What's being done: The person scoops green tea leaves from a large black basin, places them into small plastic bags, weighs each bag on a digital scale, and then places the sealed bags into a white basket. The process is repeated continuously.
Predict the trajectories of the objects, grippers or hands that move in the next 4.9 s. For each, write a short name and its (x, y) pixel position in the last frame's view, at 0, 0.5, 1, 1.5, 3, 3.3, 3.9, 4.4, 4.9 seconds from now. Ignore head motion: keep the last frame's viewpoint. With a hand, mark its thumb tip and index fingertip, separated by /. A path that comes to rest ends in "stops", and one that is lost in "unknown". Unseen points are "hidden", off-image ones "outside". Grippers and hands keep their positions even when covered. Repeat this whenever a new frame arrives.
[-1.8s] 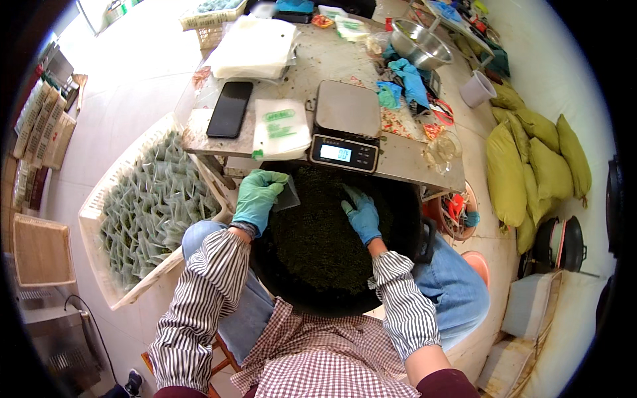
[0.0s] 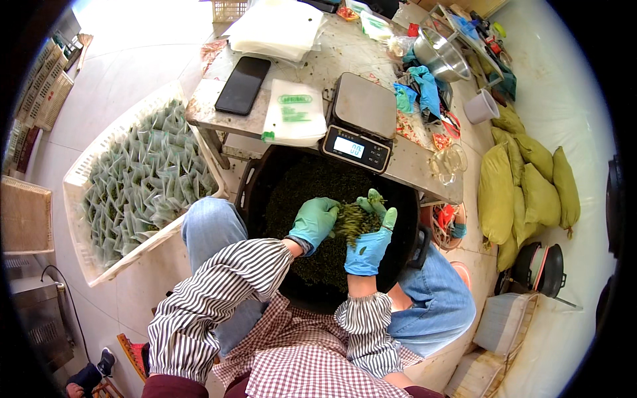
small clear plastic bag: hidden hidden (336, 225) (341, 236) (370, 116) stops
handful of green tea leaves: (352, 220) (347, 205) (346, 228) hidden hidden hidden hidden hidden hidden
left hand: (336, 208)/(337, 206) (337, 209)/(337, 204) (336, 211)/(340, 209) (347, 221)/(352, 218) (335, 238)/(346, 216) (339, 234)/(347, 216) (340, 227)/(349, 209) (349, 226)/(354, 205) (334, 231)/(344, 211)
right hand: (393, 210)/(378, 192) (347, 217)/(357, 189) (355, 236)/(354, 204) (349, 241)/(340, 224) (346, 245)/(346, 231) (369, 194)/(377, 179) (381, 169)/(390, 167) (349, 218)/(356, 216) (371, 164)/(383, 147)

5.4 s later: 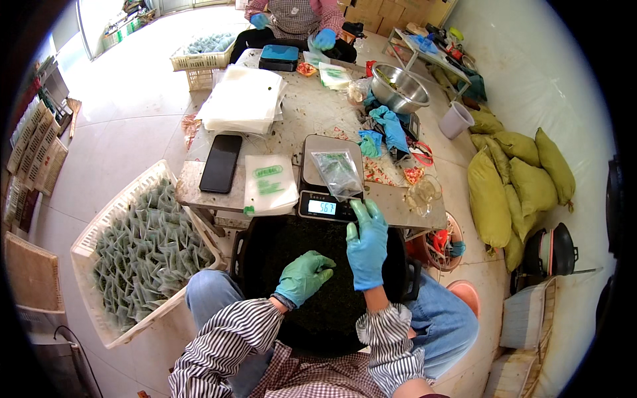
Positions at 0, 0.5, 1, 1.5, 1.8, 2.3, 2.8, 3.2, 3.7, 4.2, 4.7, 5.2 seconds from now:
small clear plastic bag: (337, 172) (337, 172) (337, 172) (337, 172) (337, 172) (317, 268) (260, 258) (127, 226) (94, 257) hidden hidden hidden
left hand: (328, 274)/(332, 264) (334, 274)/(337, 262) (348, 301)/(352, 292) (333, 263)/(335, 255) (317, 243)/(318, 231) (327, 279)/(331, 247) (277, 280)/(281, 249) (110, 230)/(114, 223) (91, 253)/(92, 251) (93, 232)/(91, 229) (259, 209)/(256, 181) (270, 199)/(264, 199)
right hand: (351, 226)/(355, 208) (362, 230)/(359, 218) (344, 239)/(362, 216) (356, 212)/(351, 189) (356, 197)/(351, 183) (343, 263)/(332, 251) (281, 264)/(274, 260) (203, 247)/(189, 229) (294, 267)/(284, 261) (294, 291)/(282, 284) (295, 328)/(285, 319) (305, 330)/(296, 323)

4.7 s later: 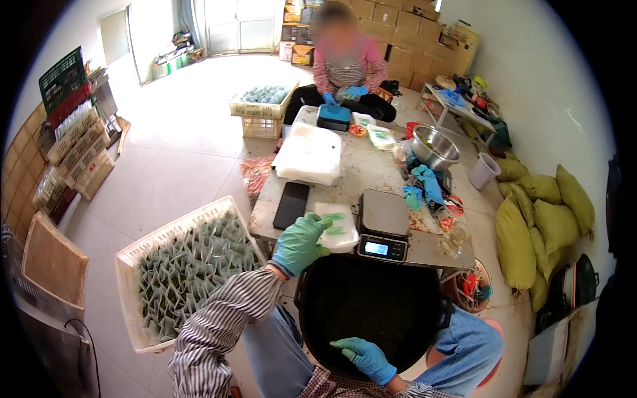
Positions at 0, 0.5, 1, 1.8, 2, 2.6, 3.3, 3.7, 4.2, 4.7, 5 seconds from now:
small clear plastic bag: (336, 225) (330, 225) (363, 292) (347, 297) (351, 294) (359, 288) (337, 269) (334, 270) (325, 270) (332, 273) (337, 273)
left hand: (324, 247)/(325, 223) (329, 240)/(323, 240) (361, 310)/(357, 306) (349, 291)/(350, 289) (350, 288)/(352, 287) (356, 281)/(359, 279) (335, 259)/(337, 251) (331, 256)/(331, 248) (323, 257)/(322, 249) (331, 259)/(331, 251) (336, 264)/(339, 256)
right hand: (343, 351)/(335, 343) (349, 355)/(342, 349) (365, 327)/(372, 307) (366, 291)/(370, 277) (363, 285)/(372, 269) (354, 278)/(362, 262) (362, 337)/(361, 319) (380, 305)/(384, 293) (337, 282)/(344, 268) (387, 351)/(369, 347) (405, 332)/(403, 316)

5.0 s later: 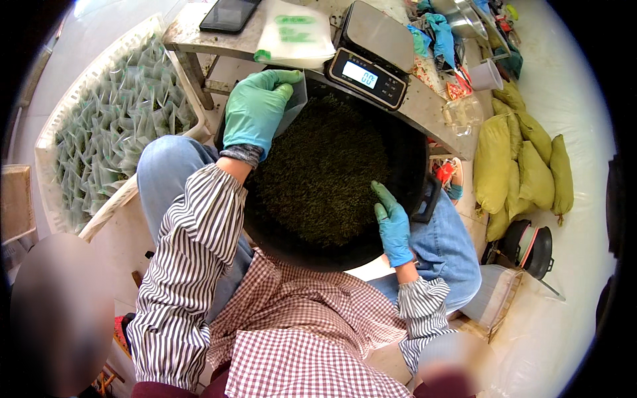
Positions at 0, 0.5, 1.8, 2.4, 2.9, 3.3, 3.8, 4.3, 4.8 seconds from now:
small clear plastic bag: (292, 101) (320, 129) (317, 132) (311, 129) (303, 116) (312, 131) (312, 122) (309, 121) (309, 109)
small tea stem: hidden hidden (381, 195) (469, 180) hidden hidden hidden hidden hidden
yellowish tea sprig: hidden hidden hidden hidden hidden hidden (307, 188) (364, 179) hidden
left hand: (291, 87)/(298, 76) (318, 117)/(327, 111) (316, 119)/(327, 113) (312, 113)/(322, 108) (300, 102)/(311, 96) (308, 116)/(321, 109) (309, 108)/(322, 101) (305, 108)/(319, 100) (305, 94)/(316, 86)
right hand: (373, 210)/(374, 187) (327, 200)/(330, 171) (392, 197)/(385, 191) (460, 184)/(461, 181) (323, 202)/(334, 169) (347, 187)/(352, 169) (311, 192)/(310, 188) (390, 187)/(383, 185) (408, 192)/(411, 173)

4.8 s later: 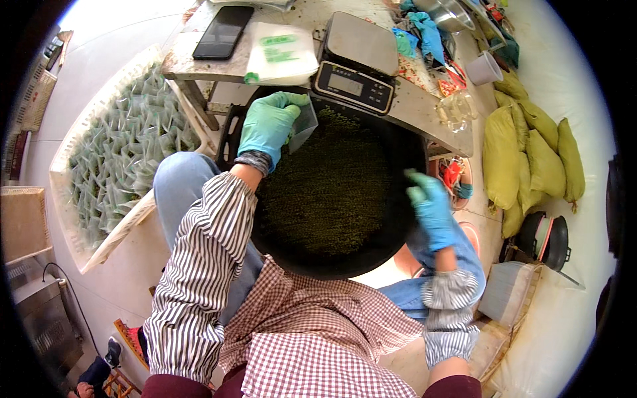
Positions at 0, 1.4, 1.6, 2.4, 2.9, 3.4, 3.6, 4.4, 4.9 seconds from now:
small clear plastic bag: (303, 123) (297, 123) (300, 122) (297, 123) (298, 124) (300, 126) (296, 126) (332, 166) (334, 160)
small tea stem: hidden hidden hidden hidden hidden (373, 190) (437, 181) hidden hidden
left hand: (297, 109)/(307, 100) (293, 108)/(302, 99) (295, 108)/(303, 99) (293, 107)/(301, 98) (294, 107)/(302, 100) (294, 111)/(304, 104) (294, 109)/(303, 102) (328, 156)/(338, 150) (348, 175)/(350, 171)
right hand: (410, 194)/(412, 175) (349, 192)/(342, 199) (306, 204)/(308, 184) (383, 214)/(382, 200) (373, 204)/(373, 185) (382, 187)/(372, 186) (449, 187)/(442, 182) (376, 200)/(381, 185) (420, 177)/(407, 160)

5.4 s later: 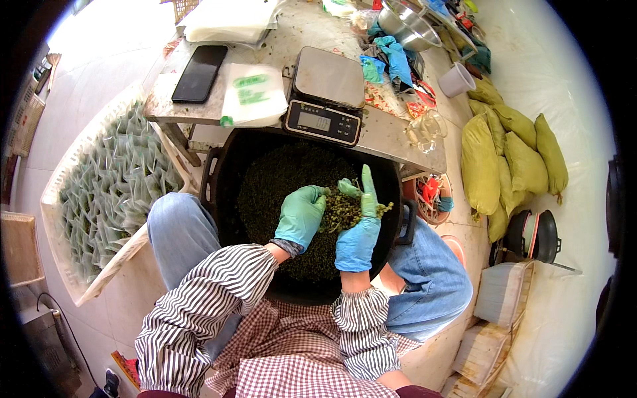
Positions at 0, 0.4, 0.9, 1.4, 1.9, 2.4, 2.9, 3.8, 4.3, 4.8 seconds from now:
small clear plastic bag: (310, 186) (310, 182) (314, 184) (314, 187) (312, 184) (316, 187) (318, 220) (323, 174) (361, 167) (362, 211)
handful of green tea leaves: (345, 210) (338, 208) (326, 208) (324, 204) (336, 208) (330, 215) (329, 204) (326, 176) (360, 167) (364, 208)
left hand: (323, 197)/(325, 194) (327, 206)/(331, 198) (322, 196)/(326, 194) (320, 199)/(324, 195) (323, 202)/(329, 201) (315, 186)/(318, 182) (320, 206)/(323, 205) (319, 122)/(328, 131) (367, 147)/(368, 145) (370, 183)/(369, 187)
right hand: (367, 195)/(367, 172) (323, 208)/(334, 197) (327, 212)/(347, 189) (324, 209)/(327, 196) (326, 211)/(351, 186) (333, 219)/(337, 199) (325, 238)/(316, 218) (328, 240)/(326, 231) (376, 222)/(386, 205) (391, 232)/(391, 200)

